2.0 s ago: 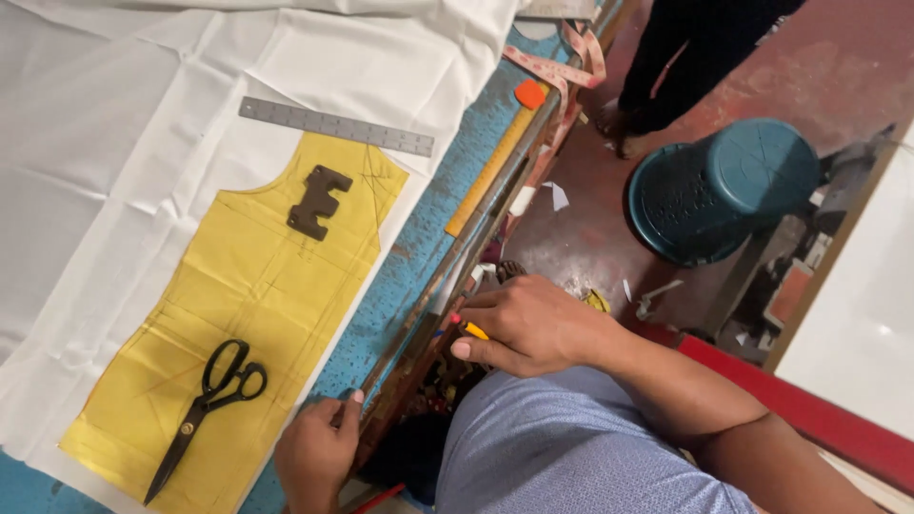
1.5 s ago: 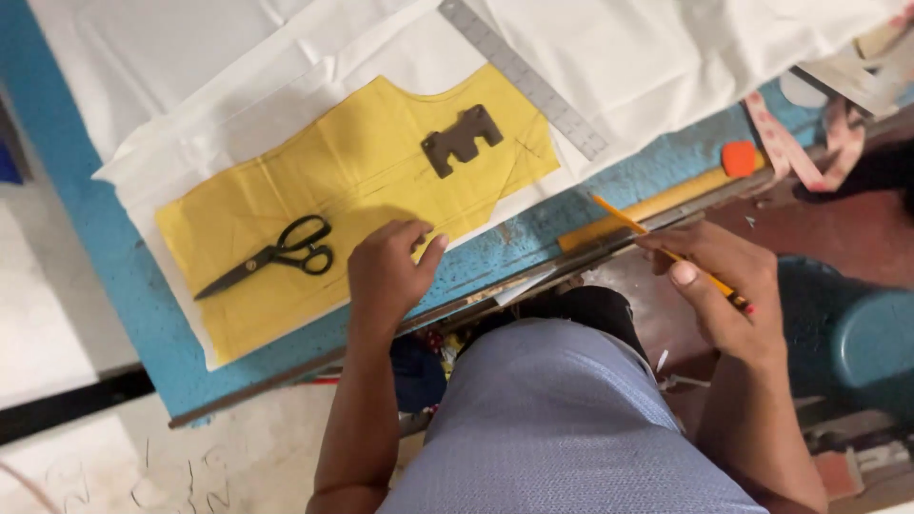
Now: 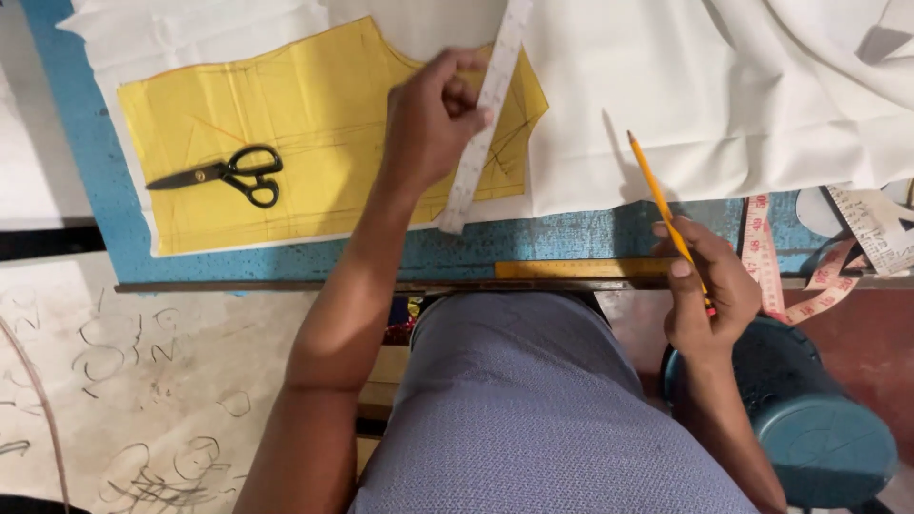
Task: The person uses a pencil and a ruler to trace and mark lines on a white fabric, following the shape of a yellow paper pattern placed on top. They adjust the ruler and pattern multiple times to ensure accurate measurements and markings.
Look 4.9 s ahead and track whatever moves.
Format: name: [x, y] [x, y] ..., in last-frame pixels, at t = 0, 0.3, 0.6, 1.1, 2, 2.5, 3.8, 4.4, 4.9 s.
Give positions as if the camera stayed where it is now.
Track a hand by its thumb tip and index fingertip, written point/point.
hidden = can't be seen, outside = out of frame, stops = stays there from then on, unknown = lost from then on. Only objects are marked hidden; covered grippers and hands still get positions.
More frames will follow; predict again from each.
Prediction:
yellow pencil: [670, 223] [620, 245] [575, 262] [538, 243] [539, 254] [575, 272] [596, 186] [589, 196] [594, 195]
steel ruler: [487, 107] [520, 123] [512, 122] [521, 139] [521, 146] [519, 147] stops
left hand: [488, 115]/[484, 68] [480, 180]/[506, 117] [503, 183]/[530, 106] [520, 202]/[530, 109] [523, 202]/[528, 112] [523, 206]/[526, 114] [526, 164]/[544, 105] [529, 166]/[543, 107] [527, 145]/[540, 110]
right hand: [682, 261]/[680, 227] [626, 283]/[626, 243] [577, 295]/[580, 257] [541, 269]/[540, 241] [548, 282]/[535, 258] [580, 305]/[575, 283] [598, 184]/[593, 176] [589, 188]/[583, 184] [594, 190]/[589, 185]

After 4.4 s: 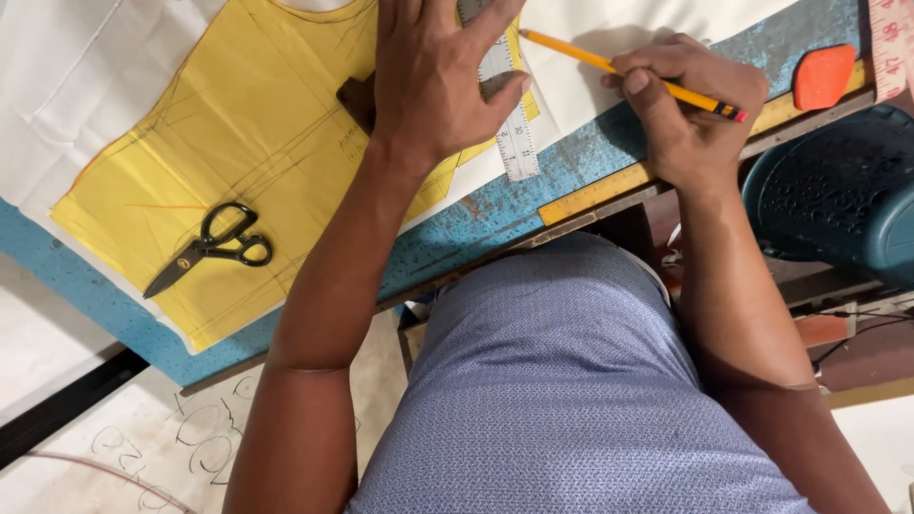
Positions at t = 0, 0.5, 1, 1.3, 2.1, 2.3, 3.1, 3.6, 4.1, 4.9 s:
yellow pencil: [631, 74] [637, 70] [633, 68] [633, 77] [635, 95] [643, 96] [634, 95] [740, 173] [774, 173] [545, 310]
steel ruler: [497, 60] [498, 62] [501, 64] [500, 65] [496, 65] [498, 65] [503, 68] [482, 73] [491, 23] [416, 140]
left hand: [525, 71]/outside [514, 46]/outside [507, 26]/[494, 33] stops
right hand: [630, 63]/[615, 61] [637, 63]/[623, 59] [633, 61]/[618, 64] [632, 64]/[616, 68] [634, 81]/[618, 86] [638, 78]/[622, 84] [632, 74]/[616, 81] [753, 152]/[733, 163] [718, 145]/[717, 145] [538, 307]/[549, 290]

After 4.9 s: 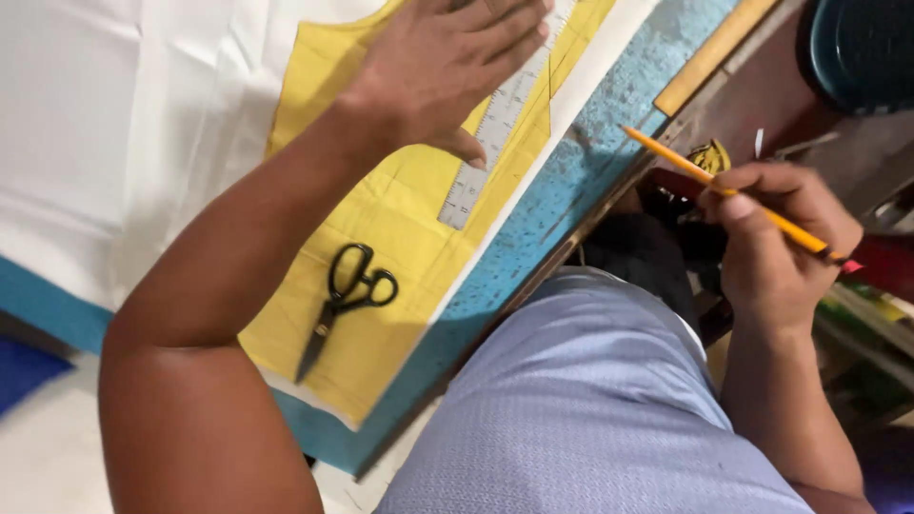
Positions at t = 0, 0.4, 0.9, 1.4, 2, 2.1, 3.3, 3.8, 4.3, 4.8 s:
yellow pencil: [740, 198] [675, 234] [652, 238] [622, 228] [576, 243] [551, 258] hidden [614, 244] [575, 274] [538, 297]
steel ruler: [506, 107] [520, 111] [519, 112] [524, 120] [527, 116] [531, 114] [522, 119] [485, 168] [471, 185] [472, 189]
left hand: [486, 174]/[551, 28] [490, 173]/[573, 41] [490, 170]/[565, 39] [498, 176]/[570, 43] [499, 173]/[575, 42] [498, 172]/[575, 39] [493, 176]/[567, 45] [442, 232]/[526, 112] [440, 241]/[515, 124] [437, 247]/[516, 128]
right hand: [730, 197]/[731, 177] [680, 251]/[662, 218] [657, 248]/[653, 227] [624, 241]/[621, 221] [568, 264]/[565, 235] [540, 283]/[539, 258] [794, 65]/[789, 110] [642, 261]/[633, 238] [595, 285]/[588, 267] [549, 309]/[542, 287]

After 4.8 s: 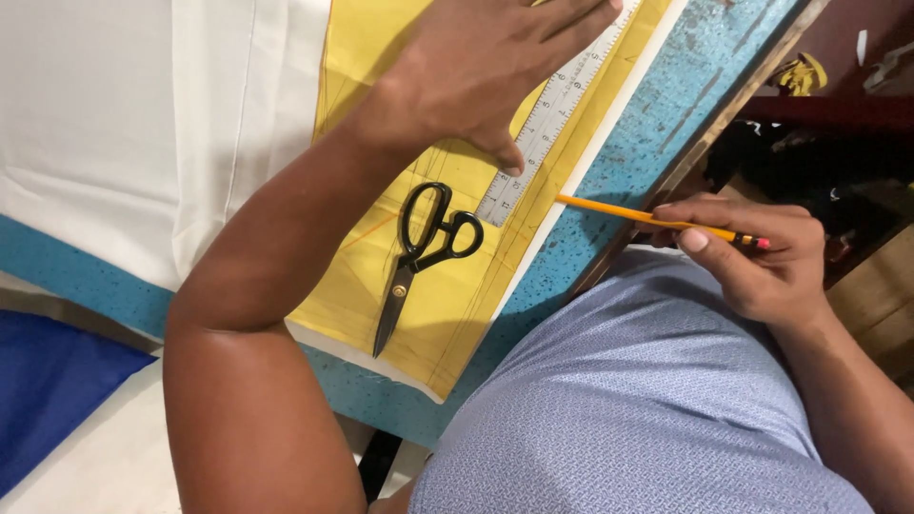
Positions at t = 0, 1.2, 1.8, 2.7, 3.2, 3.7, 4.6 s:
yellow pencil: [663, 221] [632, 257] [593, 290] [710, 59] [708, 88] outside [789, 12]
steel ruler: [560, 103] [580, 56] [564, 79] [554, 84] [562, 72] [552, 81] [554, 70]
left hand: [518, 186]/[617, 6] [517, 179]/outside [513, 177]/[659, 70] [517, 176]/[595, 60] [517, 166]/[604, 52] [505, 164]/[590, 54] [497, 155]/[580, 45]
right hand: [681, 234]/[665, 210] [638, 282]/[618, 254] [587, 315]/[565, 288] [744, 32]/[711, 71] [699, 188]/[699, 148] outside [781, 26]/[778, 16]

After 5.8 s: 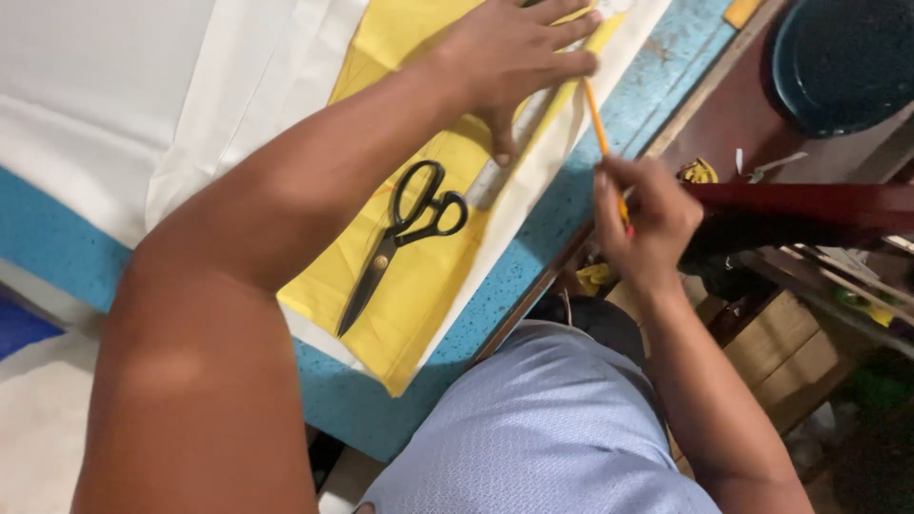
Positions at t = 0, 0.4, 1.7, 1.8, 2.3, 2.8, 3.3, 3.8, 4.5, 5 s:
yellow pencil: [606, 154] [554, 274] [550, 271] [551, 272] [531, 279] [485, 359] [481, 362] [481, 360] [396, 434] [475, 327]
steel ruler: [536, 111] hidden [463, 225] [463, 225] [469, 229] [466, 238] [459, 248] [449, 264] [444, 275] [433, 265]
right hand: [609, 174]/[602, 175] [549, 281]/[544, 279] [550, 278]/[550, 268] [548, 279]/[550, 269] [526, 283]/[526, 279] [490, 363]/[492, 364] [476, 361]/[479, 363] [476, 360]/[475, 358] [380, 449]/[399, 441] [470, 336]/[463, 333]

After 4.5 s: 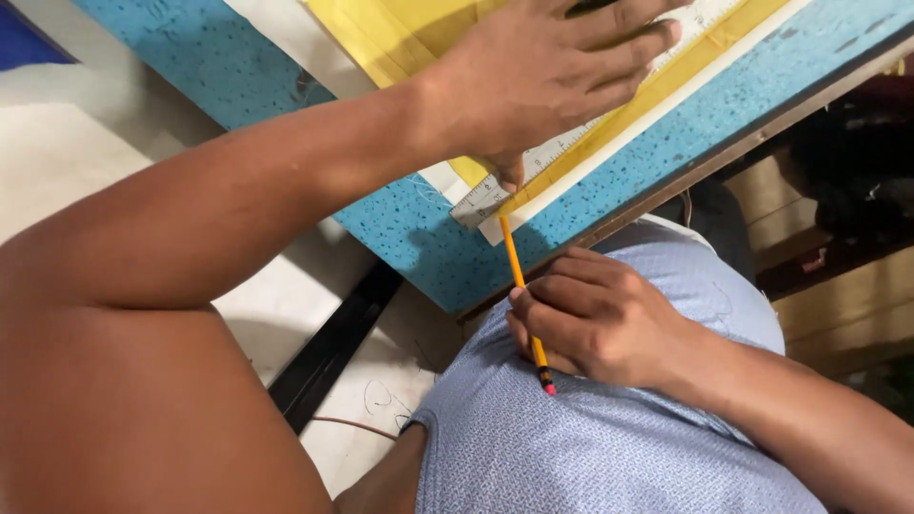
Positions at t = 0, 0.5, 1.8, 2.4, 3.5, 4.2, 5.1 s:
yellow pencil: [527, 304] [670, 185] hidden hidden hidden hidden hidden
steel ruler: [600, 107] [593, 86] [573, 136] [643, 109] hidden outside outside
left hand: [499, 181]/[640, 77] [502, 182]/[657, 62] [607, 128]/[605, 56] [666, 121]/[709, 2] unknown
right hand: [507, 318]/[526, 314] [659, 196]/[644, 190] unknown

